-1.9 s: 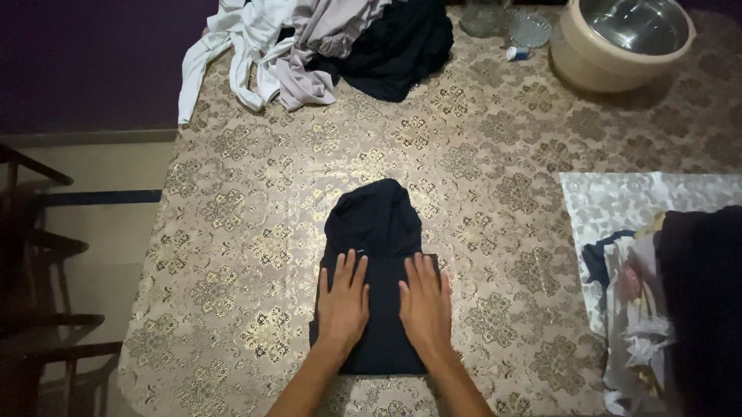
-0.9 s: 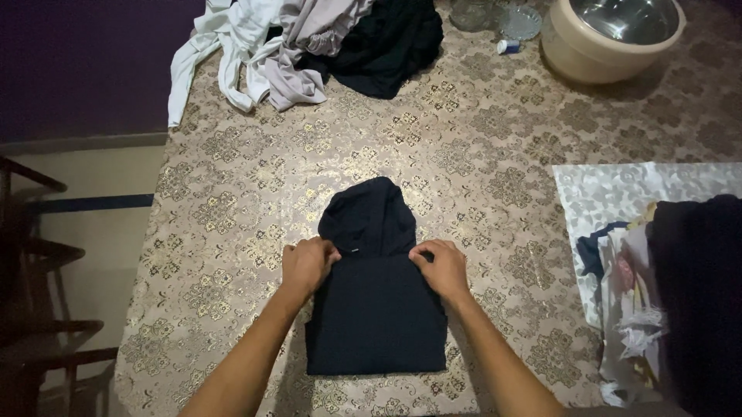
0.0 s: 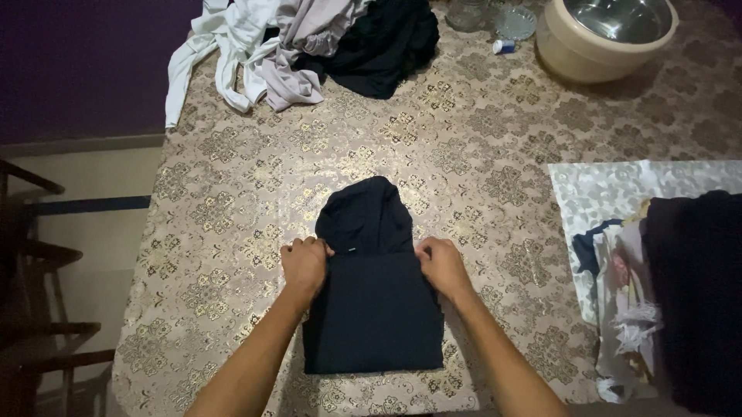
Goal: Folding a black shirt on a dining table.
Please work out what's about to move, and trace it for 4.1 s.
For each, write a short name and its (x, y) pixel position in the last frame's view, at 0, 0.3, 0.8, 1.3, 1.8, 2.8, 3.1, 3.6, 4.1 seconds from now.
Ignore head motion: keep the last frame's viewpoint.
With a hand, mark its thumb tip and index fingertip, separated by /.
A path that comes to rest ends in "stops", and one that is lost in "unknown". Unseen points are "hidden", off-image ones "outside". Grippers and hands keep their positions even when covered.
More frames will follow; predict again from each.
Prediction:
black shirt with brown trim: (371, 284) (367, 286) (367, 286) (367, 286) (367, 295) (357, 258) stops
left hand: (325, 251)/(321, 250) (361, 282)/(358, 261) (368, 310)/(348, 270) (356, 350)/(336, 308) (348, 298)/(335, 258) (341, 227)/(327, 201) (353, 257)/(335, 220) (351, 265)/(328, 234) (362, 269)/(335, 250)
right hand: (418, 254)/(418, 250) (375, 285)/(379, 260) (355, 307)/(364, 279) (419, 336)/(436, 300) (399, 294)/(411, 253) (384, 213)/(404, 192) (376, 253)/(389, 222) (387, 235)/(414, 210) (375, 217)/(383, 213)

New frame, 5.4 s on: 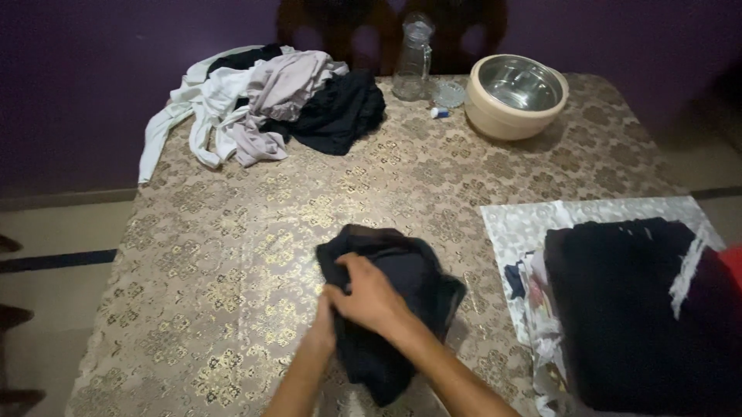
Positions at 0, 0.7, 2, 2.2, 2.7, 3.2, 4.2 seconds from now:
black shirt with brown trim: (388, 307) (364, 331) stops
left hand: (324, 280)/(354, 278) (297, 337)/(279, 330) (301, 348)/(284, 338) (301, 343)/(285, 332) (300, 335)/(283, 327) (351, 298)/(346, 279) (348, 293)/(344, 289)
right hand: (326, 289)/(343, 258) (372, 330)/(373, 302) (380, 324)/(379, 293) (379, 325)/(378, 294) (399, 304)/(412, 282) (397, 301)/(401, 290) (393, 293)/(399, 292)

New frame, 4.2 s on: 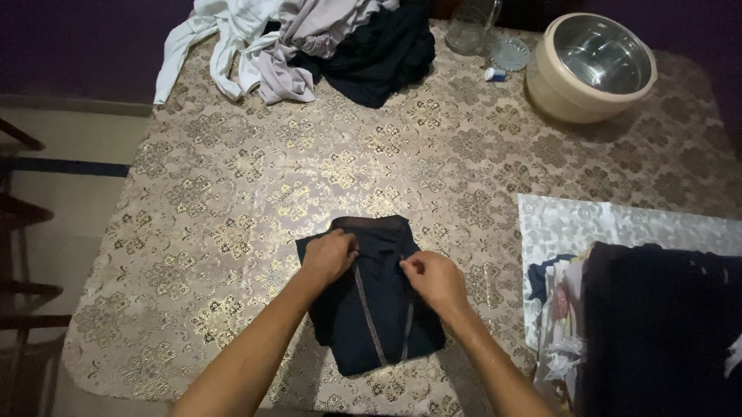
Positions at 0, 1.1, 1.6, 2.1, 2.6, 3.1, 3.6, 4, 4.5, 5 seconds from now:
left hand: (356, 254)/(353, 249) (378, 255)/(369, 235) (370, 244)/(366, 235) (393, 266)/(396, 230) (400, 239)/(402, 229) (396, 213)/(394, 208) (408, 236)/(405, 230) (399, 288)/(401, 261) (382, 337)/(357, 292) (376, 394)/(375, 366)
right hand: (402, 264)/(409, 264) (399, 314)/(409, 319) (385, 359)/(390, 358) (391, 341)/(404, 306) (404, 316)/(409, 302) (403, 314)/(401, 300) (405, 320)/(402, 302) (405, 308)/(406, 291) (389, 276)/(400, 246) (378, 283)/(388, 253)

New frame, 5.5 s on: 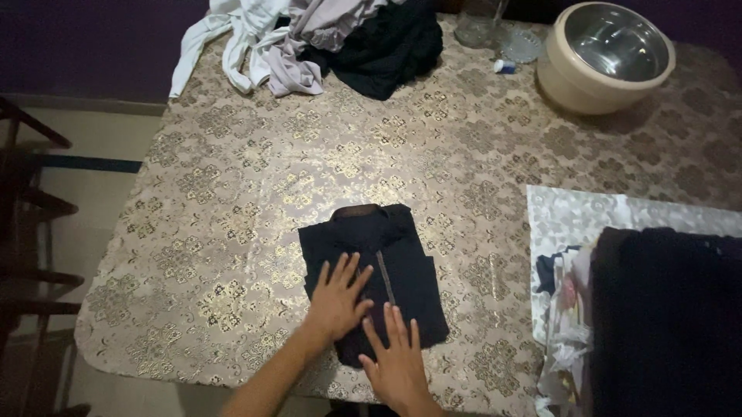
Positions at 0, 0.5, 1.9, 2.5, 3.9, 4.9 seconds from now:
black shirt with brown trim: (373, 283) (373, 283) (373, 283) (372, 243) (375, 229) (375, 229)
left hand: (369, 303)/(371, 268) (393, 301)/(389, 267) (349, 268)/(320, 242) (333, 191)/(322, 179) (385, 254)/(390, 225) (386, 250)/(389, 228)
right hand: (365, 356)/(371, 319) (381, 390)/(386, 351) (401, 249)/(420, 228) (408, 204)/(416, 199) (381, 260)/(404, 237) (431, 255)/(431, 250)

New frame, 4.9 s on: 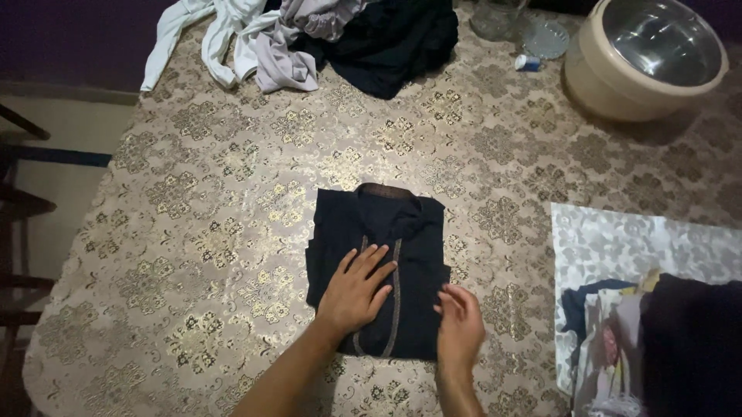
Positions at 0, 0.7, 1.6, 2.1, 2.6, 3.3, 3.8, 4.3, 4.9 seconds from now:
left hand: (390, 288)/(394, 261) (400, 273)/(405, 258) (418, 276)/(432, 239) (417, 282)/(433, 237) stops
right hand: (441, 294)/(441, 286) (419, 346)/(418, 326) (407, 307)/(410, 289) (410, 306)/(410, 292) (410, 308)/(419, 286) (415, 308)/(420, 310) (412, 309)/(421, 298) (407, 312)/(416, 302) (401, 317)/(409, 327)

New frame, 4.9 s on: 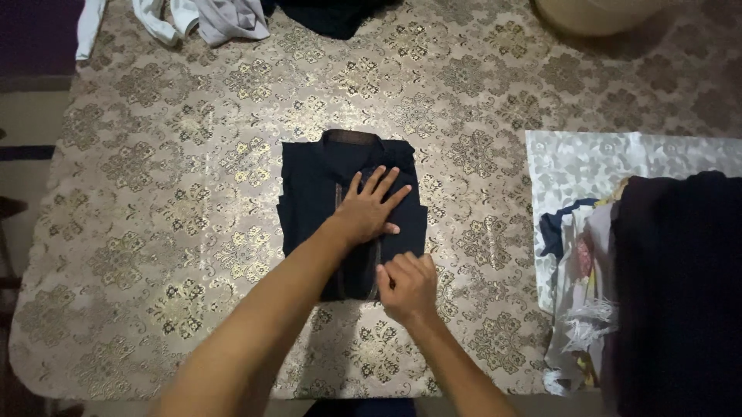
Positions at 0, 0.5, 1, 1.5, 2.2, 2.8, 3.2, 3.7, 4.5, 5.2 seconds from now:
left hand: (399, 235)/(409, 189) (339, 283)/(324, 242) (341, 281)/(321, 239) (340, 281)/(322, 240) (345, 285)/(325, 244) (345, 283)/(326, 241) (344, 282)/(326, 242) (345, 280)/(326, 240) (343, 279)/(324, 237) (341, 276)/(323, 235)
right hand: (380, 268)/(389, 277) (380, 255)/(384, 268) (332, 155)/(320, 166) (329, 140)/(316, 160) (308, 177)/(316, 219) (325, 151)/(306, 175) (323, 162)/(298, 195) (298, 204)/(308, 158) (308, 184)/(330, 140) (351, 209)/(385, 179)

